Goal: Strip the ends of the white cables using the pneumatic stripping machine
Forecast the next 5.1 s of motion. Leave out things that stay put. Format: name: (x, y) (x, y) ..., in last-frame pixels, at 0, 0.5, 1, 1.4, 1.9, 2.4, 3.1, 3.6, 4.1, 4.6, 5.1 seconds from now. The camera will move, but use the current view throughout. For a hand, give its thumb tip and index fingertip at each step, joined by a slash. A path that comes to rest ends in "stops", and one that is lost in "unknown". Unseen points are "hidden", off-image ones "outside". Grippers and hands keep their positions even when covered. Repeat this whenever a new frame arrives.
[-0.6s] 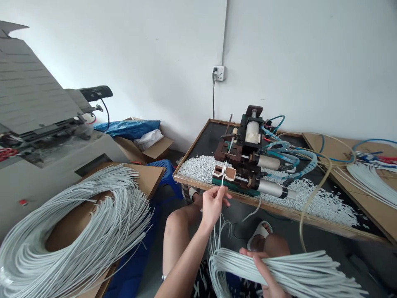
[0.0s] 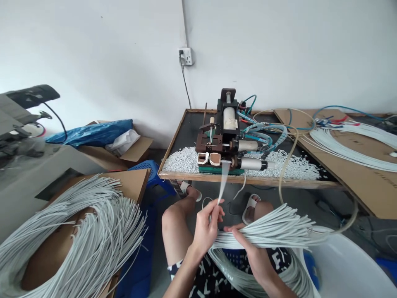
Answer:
bundle of white cables: (257, 237) (277, 246) (269, 242) (264, 244) (265, 242) (270, 241) (276, 239) (279, 242) (273, 241) (259, 242) (261, 240)
single white cable: hidden hidden (252, 207) (210, 173) (209, 172) (208, 172) hidden hidden hidden hidden hidden
single white cable: hidden hidden hidden hidden hidden hidden hidden hidden (256, 210) (215, 181) (208, 171)
left hand: (219, 204)/(225, 201) (268, 241)/(254, 252) (250, 215)/(255, 222) (215, 176)/(217, 182) (215, 172)/(215, 178) (213, 173)/(214, 176) (262, 231)/(265, 225) (267, 235)/(269, 239) (252, 220)/(254, 226) (213, 182)/(219, 190) (211, 168)/(214, 174)
right hand: (233, 227)/(227, 230) (235, 242)/(229, 236) (240, 240)/(236, 237) (258, 230)/(250, 231) (254, 234)/(248, 232) unknown

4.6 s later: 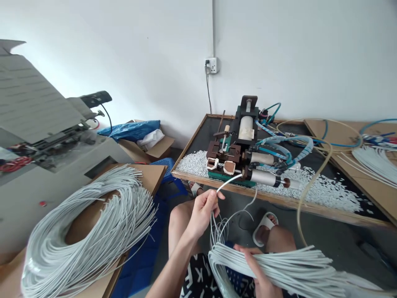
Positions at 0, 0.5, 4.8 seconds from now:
single white cable: (220, 188) (216, 176) hidden
left hand: (217, 189)/(223, 199) (219, 175)/(222, 181) (219, 177)/(223, 179)
right hand: (241, 244)/(239, 251) (248, 248)/(241, 251) unknown

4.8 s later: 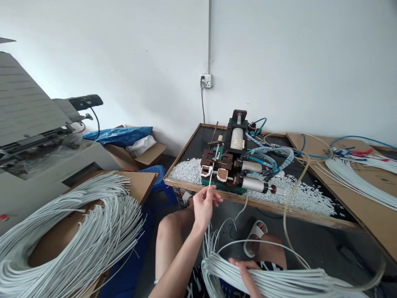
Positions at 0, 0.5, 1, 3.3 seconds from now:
bundle of white cables: hidden hidden (254, 289) (269, 281)
left hand: (214, 184)/(216, 187) (214, 183)/(216, 186) (214, 185)/(215, 188) (250, 252)/(255, 253)

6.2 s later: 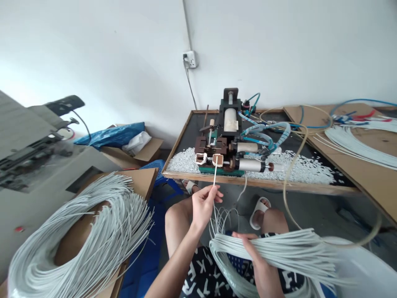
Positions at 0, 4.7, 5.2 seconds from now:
bundle of white cables: (261, 249) (254, 245) (261, 251)
single white cable: hidden (205, 176) (231, 201)
left hand: (219, 185)/(221, 190) (209, 177)/(214, 183) (225, 204)/(228, 203)
right hand: (244, 239)/(236, 239) (249, 232)/(244, 233) (237, 237)/(232, 241)

